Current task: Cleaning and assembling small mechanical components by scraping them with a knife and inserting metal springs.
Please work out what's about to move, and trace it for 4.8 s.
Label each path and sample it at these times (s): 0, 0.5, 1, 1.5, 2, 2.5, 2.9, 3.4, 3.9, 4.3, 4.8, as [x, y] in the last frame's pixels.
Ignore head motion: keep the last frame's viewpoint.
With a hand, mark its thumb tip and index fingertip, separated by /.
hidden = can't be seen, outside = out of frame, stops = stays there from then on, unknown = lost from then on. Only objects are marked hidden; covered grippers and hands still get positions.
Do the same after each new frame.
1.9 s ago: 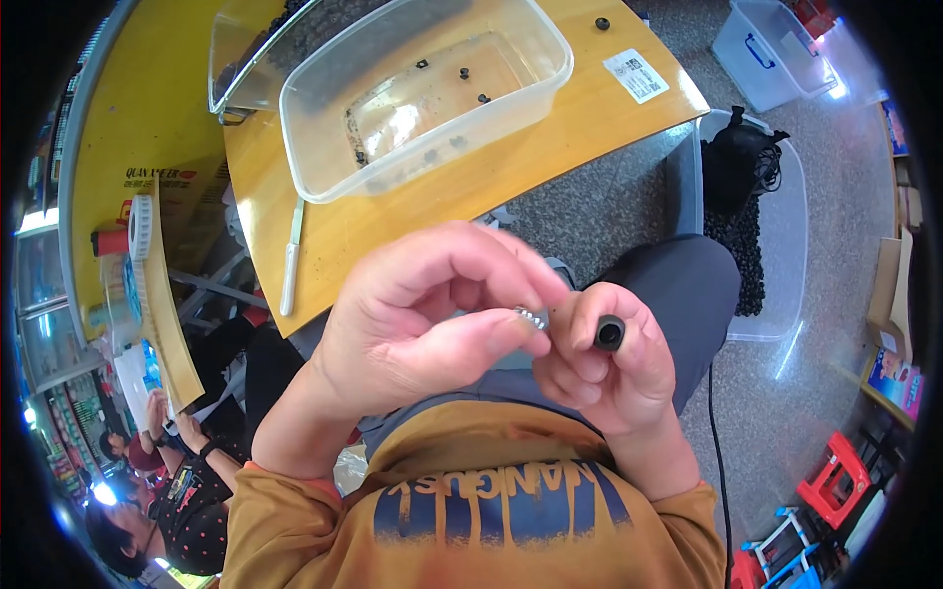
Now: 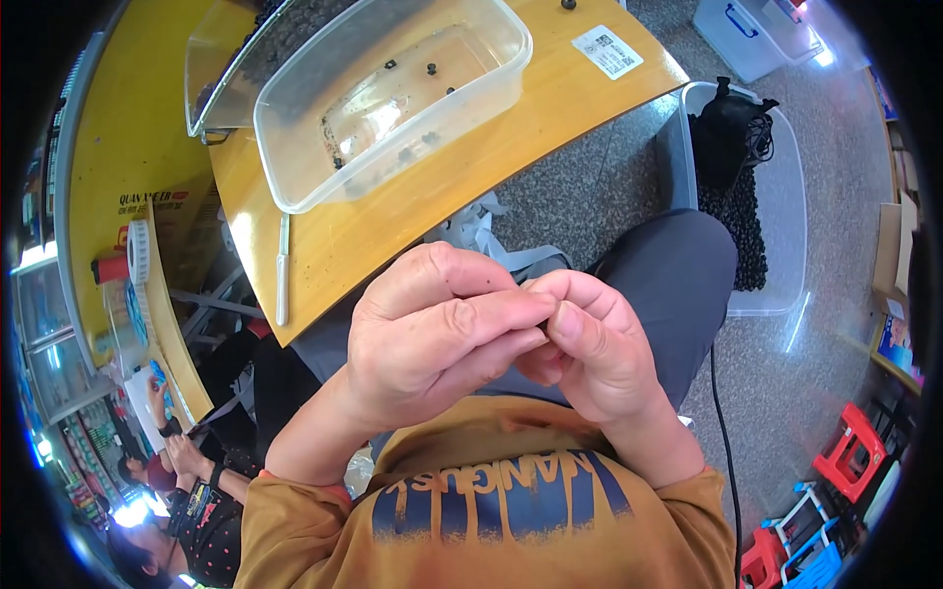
black round cord lock housing: [547, 327] [539, 318] [547, 321] [568, 316] [579, 300] [636, 326] [675, 269] [638, 233] [605, 234] [613, 281] [571, 354]
small metal spring: hidden [537, 318] [547, 324] [569, 318] [579, 302] [636, 326] [675, 271] [639, 235] [605, 235] [613, 282] [571, 356]
small black plastic plunger: [432, 68] [432, 68] [432, 68] [432, 68] [432, 68] [432, 68] [432, 68] [432, 68] [434, 71] [404, 128] [479, 343]
left hand: [530, 332]/[540, 303] [517, 329]/[541, 294] [506, 345]/[527, 331] [405, 307]/[406, 290] [302, 276]/[292, 261] outside outside [409, 44]/[407, 47] [425, 75]/[426, 70] [373, 130]/[402, 103] [464, 365]/[472, 322]
right hand: [567, 307]/[526, 313] [566, 309]/[523, 313] [570, 319]/[533, 322] [591, 311]/[553, 324] [603, 297]/[572, 312] [659, 325]/[621, 329] [692, 270]/[663, 273] [656, 228]/[631, 240] [627, 226]/[595, 243] [639, 276]/[596, 290] [595, 349]/[554, 358]

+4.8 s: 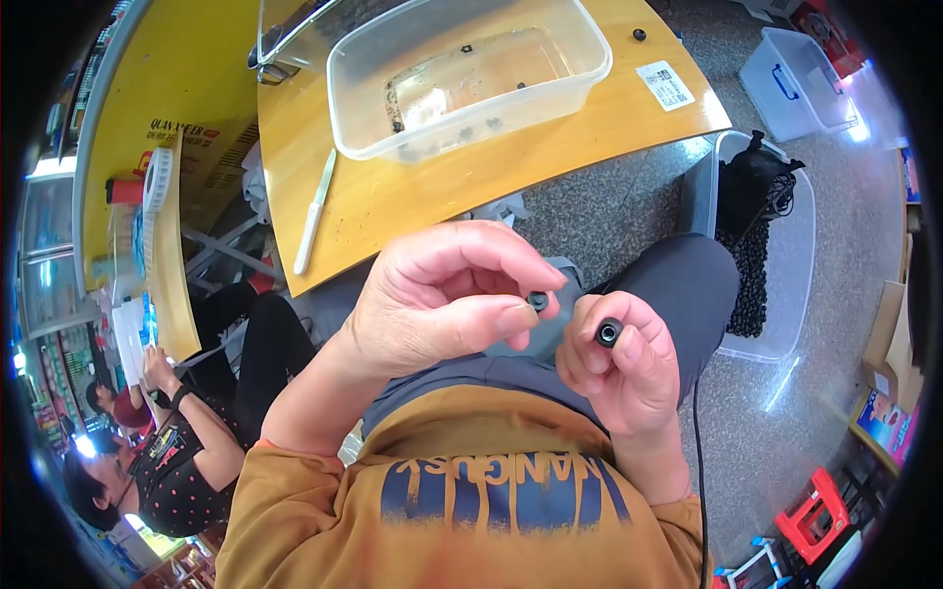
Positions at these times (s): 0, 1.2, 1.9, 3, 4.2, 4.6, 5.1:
black round cord lock housing: [609, 331] [578, 366] [571, 366] [557, 370] [549, 369] [550, 370] [545, 356]
small black plastic plunger: [538, 300] [569, 369] hidden [550, 374] [541, 373] [539, 367] [536, 359]
left hand: [524, 316]/[538, 278] [546, 384]/[552, 364] [544, 389]/[553, 376] [537, 389]/[529, 371] [540, 388]/[530, 367] [538, 384]/[537, 369] [514, 351]/[531, 344]
right hand: [633, 327]/[590, 335] [588, 379]/[565, 363] [590, 375]/[559, 362] [575, 369]/[543, 366] [566, 371]/[533, 363] [566, 372]/[538, 366] [569, 347]/[531, 351]

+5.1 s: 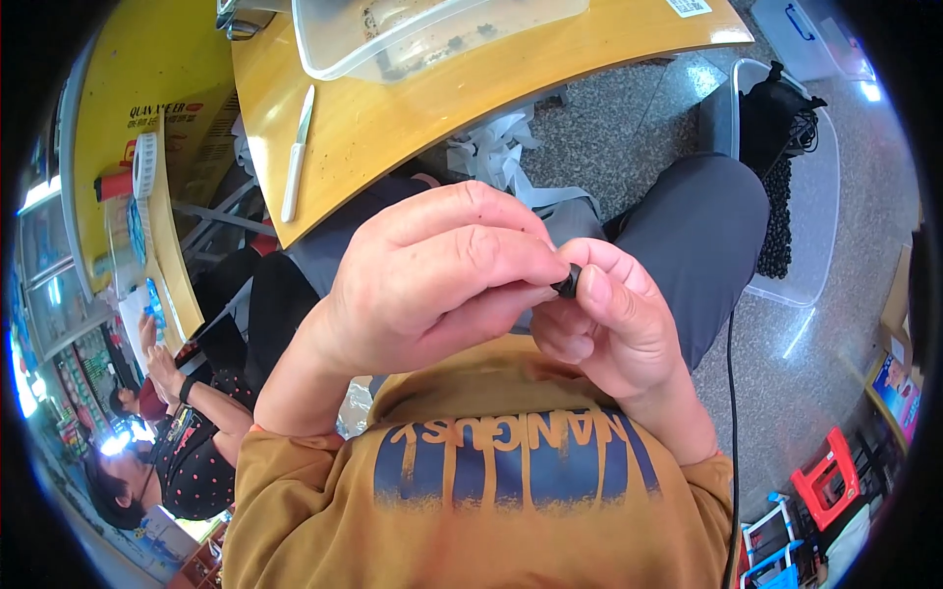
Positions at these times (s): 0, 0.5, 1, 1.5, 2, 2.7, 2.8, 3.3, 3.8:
black round cord lock housing: [570, 280] [569, 281] [570, 286] [577, 288] [572, 282] [595, 274] [594, 274] [599, 279] [588, 286]
small black plastic plunger: [558, 284] [556, 287] [560, 294] [565, 296] [554, 273] [513, 236] [514, 233] [529, 250] [541, 291]
left hand: [530, 276]/[551, 263] [533, 293]/[544, 258] [543, 286]/[543, 271] [548, 303]/[559, 270] [543, 283]/[562, 247] [475, 216]/[526, 217] [474, 216]/[529, 217] [488, 245]/[526, 228] [513, 317]/[534, 271]
right hand: [600, 266]/[551, 274] [594, 270]/[558, 277] [588, 291]/[559, 286] [600, 276]/[565, 284] [603, 272]/[564, 278] [626, 271]/[576, 278] [626, 272]/[576, 279] [631, 278]/[578, 281] [620, 285]/[570, 289]

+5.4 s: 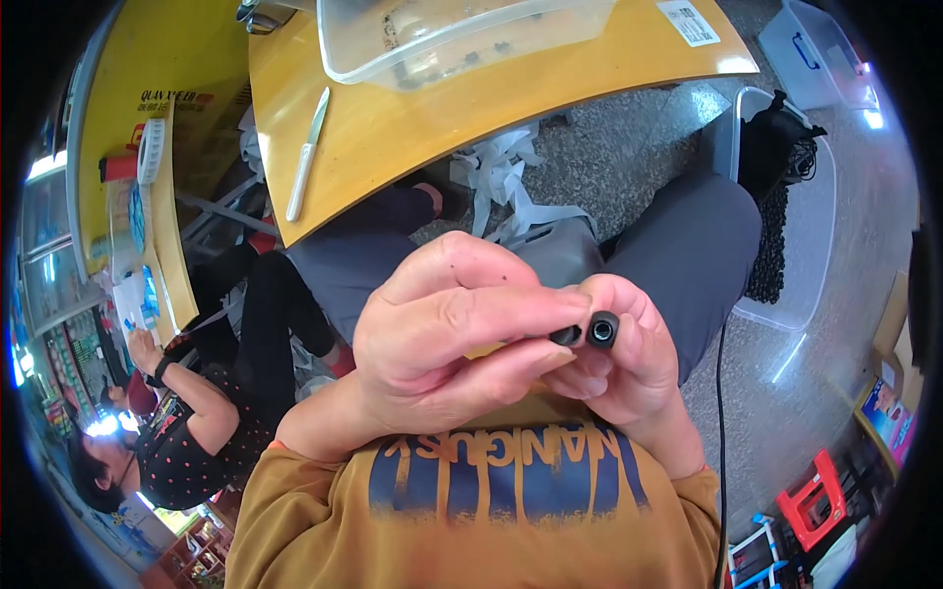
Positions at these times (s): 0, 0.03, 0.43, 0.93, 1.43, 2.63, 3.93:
black round cord lock housing: [601, 330] [599, 331] [578, 320] [578, 319] [570, 315] [537, 331] [550, 344]
small black plastic plunger: [566, 336] [565, 338] [561, 326] [563, 323] [557, 321] hidden [543, 339]
right hand: [627, 324]/[577, 332] [625, 325]/[576, 330] [597, 321]/[566, 305] [601, 317]/[566, 312] [592, 313]/[564, 308] [563, 309]/[549, 344] [587, 329]/[541, 344]

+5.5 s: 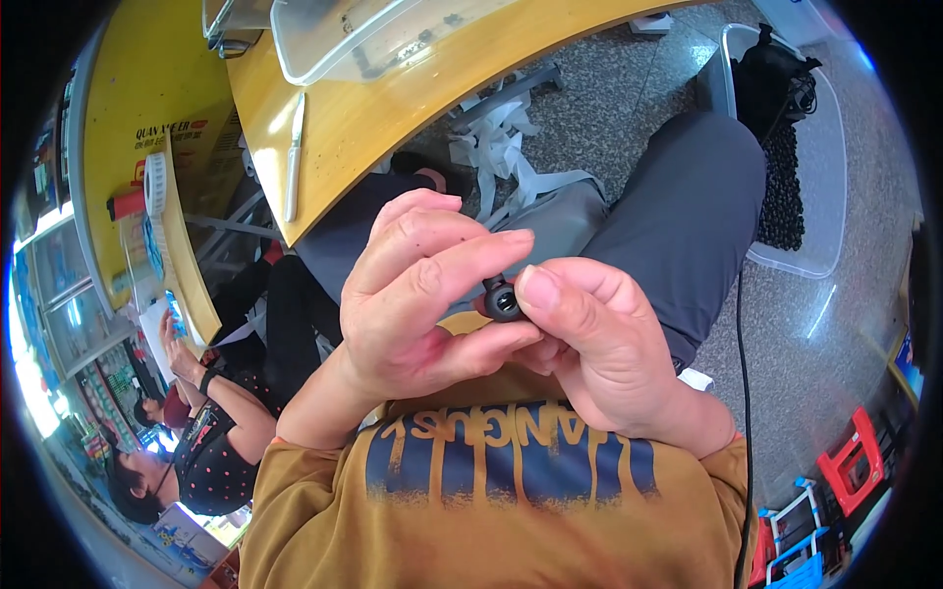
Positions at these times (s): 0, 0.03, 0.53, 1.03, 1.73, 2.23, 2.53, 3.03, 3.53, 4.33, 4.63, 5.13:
black round cord lock housing: [504, 302] [504, 301] [501, 305] [505, 305] [522, 296] [521, 298] [519, 294] [517, 304] [517, 288] [452, 262] [446, 260] [444, 282]
small black plastic plunger: [494, 284] [494, 283] hidden hidden hidden [518, 280] [519, 279] [520, 274] [521, 270] [446, 234] [445, 236] hidden
left hand: [532, 329]/[517, 249] [532, 328]/[519, 248] [529, 325]/[511, 251] [531, 318]/[516, 257] [542, 305]/[534, 240] [544, 310]/[524, 243] [541, 311]/[523, 247] [528, 309]/[520, 260] [528, 304]/[515, 236] [468, 325]/[404, 237] [465, 317]/[398, 247] [326, 171]/[329, 171]
right hand: [539, 279]/[511, 311] [539, 278]/[511, 310] [537, 282]/[516, 312] [537, 270]/[508, 307] [554, 282]/[512, 279] [550, 295]/[521, 280] [551, 293]/[525, 273] [545, 287]/[513, 287] [543, 272]/[502, 265] [479, 226]/[416, 201] [472, 223]/[421, 214] [472, 253]/[414, 233]

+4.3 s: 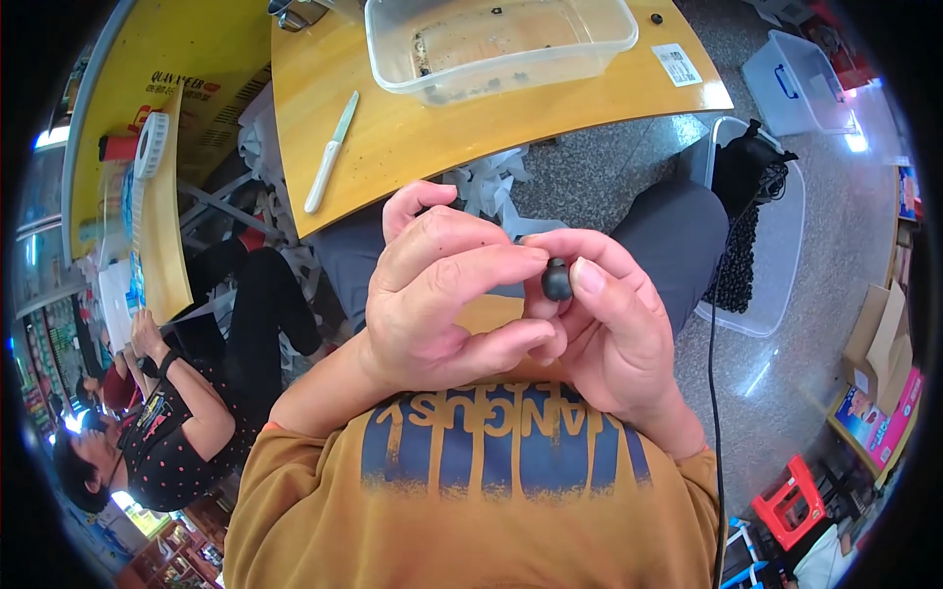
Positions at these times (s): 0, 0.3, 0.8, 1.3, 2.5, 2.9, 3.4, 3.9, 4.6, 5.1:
black round cord lock housing: [557, 283] [557, 281] [553, 295] [575, 298] [622, 286] [606, 281] [601, 298] [595, 316] [580, 305] hidden
white-handled knife: [332, 150] [332, 150] [332, 150] [335, 145] [560, 264] [548, 268] [543, 287] [518, 303] [527, 291] [529, 300]
left hand: [543, 329]/[539, 259] [548, 323]/[533, 265] [418, 180]/[416, 181] [347, 136]/[332, 127] [609, 330]/[592, 259] [600, 311]/[567, 275] [589, 317]/[558, 294] [589, 348]/[534, 307] [581, 329]/[534, 295] [576, 327]/[529, 308]
right hand: [585, 264]/[534, 235] [585, 261]/[539, 245] [582, 280]/[533, 258] [609, 305]/[550, 262] [663, 256]/[597, 253] [648, 257]/[597, 266] [639, 273]/[587, 274] [636, 272]/[585, 294] [622, 280]/[577, 283] [608, 267]/[568, 285]

